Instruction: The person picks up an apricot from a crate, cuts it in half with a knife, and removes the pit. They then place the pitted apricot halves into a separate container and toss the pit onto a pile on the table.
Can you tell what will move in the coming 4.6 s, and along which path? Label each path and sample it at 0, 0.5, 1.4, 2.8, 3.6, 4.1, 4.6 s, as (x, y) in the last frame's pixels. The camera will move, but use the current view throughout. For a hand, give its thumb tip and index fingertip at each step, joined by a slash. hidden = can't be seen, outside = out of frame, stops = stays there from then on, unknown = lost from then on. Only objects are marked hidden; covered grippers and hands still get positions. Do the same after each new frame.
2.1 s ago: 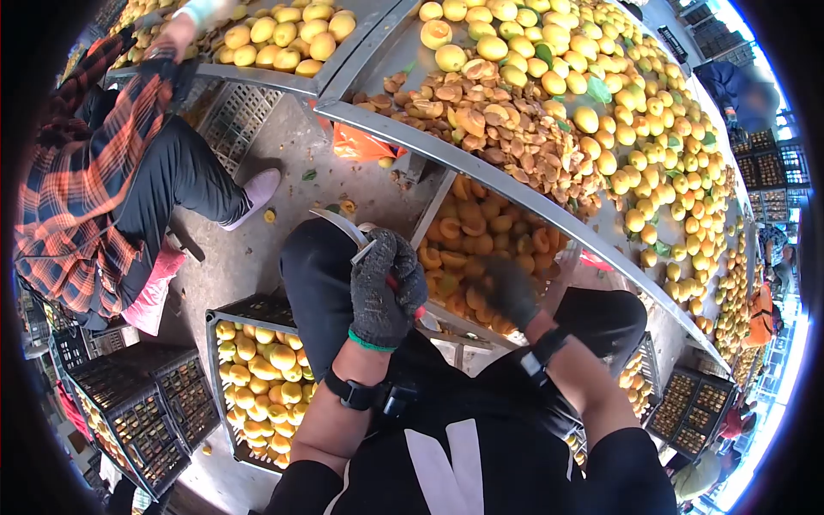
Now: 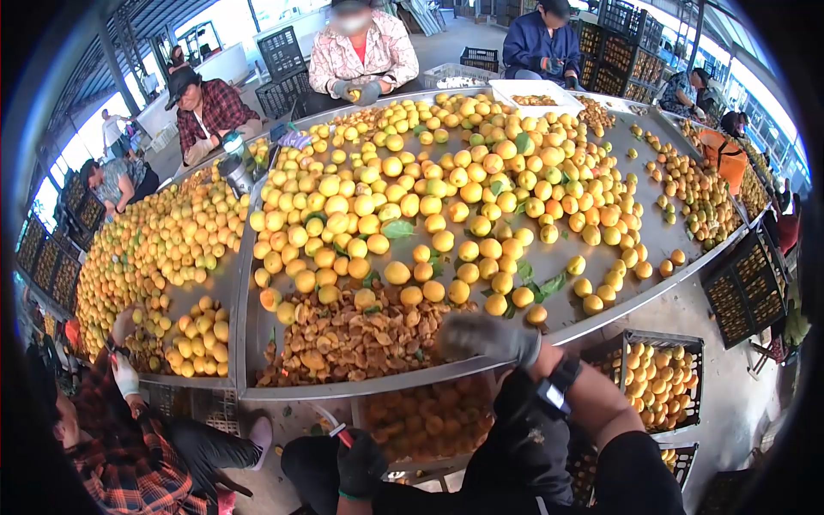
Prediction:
curved knife with red handle: (339, 429) (349, 415) (362, 411) (421, 465) (429, 475) (422, 472) (373, 467)
yellow-orange apricot: hidden hidden (422, 298) (432, 472) (433, 482) (434, 481) (440, 450)
left hand: (362, 437)/(361, 438) (371, 423)/(366, 419) (357, 412)/(377, 418) (419, 484)/(407, 472) (427, 490)/(418, 475) (447, 500)/(447, 479) (406, 486)/(385, 468)
right hand: (458, 346)/(442, 335) (423, 231)/(427, 223) (439, 291)/(414, 287) (439, 454)/(422, 459) (442, 466)/(426, 466) (430, 483)/(434, 464) (449, 433)/(429, 436)

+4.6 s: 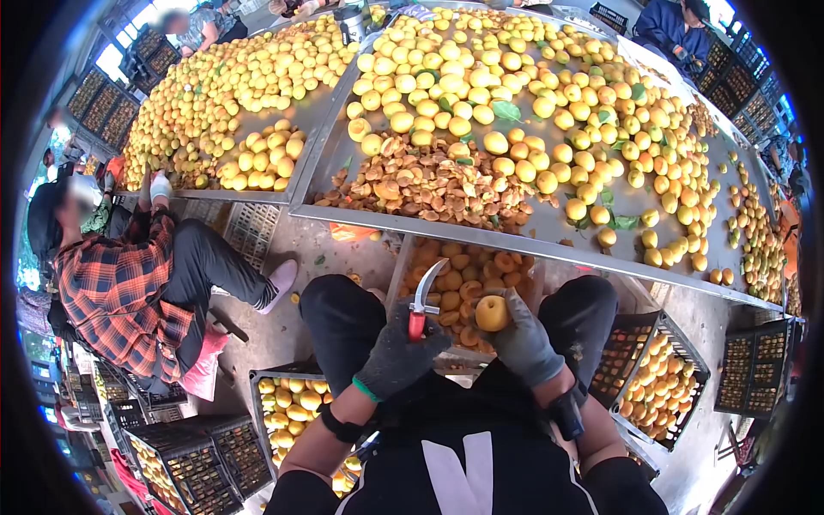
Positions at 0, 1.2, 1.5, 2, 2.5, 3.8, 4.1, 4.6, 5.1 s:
curved knife with red handle: (418, 306) (452, 365) (453, 349) (462, 337) (463, 333) (438, 330) (440, 335) (443, 353) (430, 359)
yellow-orange apricot: (492, 313) (486, 351) (487, 334) (486, 315) (479, 308) (480, 304) (453, 346) (451, 349) (469, 334)
left hand: (445, 339)/(429, 313) (440, 370)/(445, 351) (445, 360)/(443, 339) (465, 348)/(454, 324) (470, 351)/(455, 323) (437, 350)/(430, 331) (450, 364)/(431, 318) (456, 381)/(446, 325) (431, 375)/(422, 358)
right hand: (510, 295)/(485, 295) (472, 381)/(487, 332) (471, 353)/(478, 308) (480, 330)/(474, 297) (490, 306)/(478, 279) (499, 300)/(481, 291) (481, 316)/(441, 335) (473, 323)/(438, 328) (500, 325)/(471, 308)

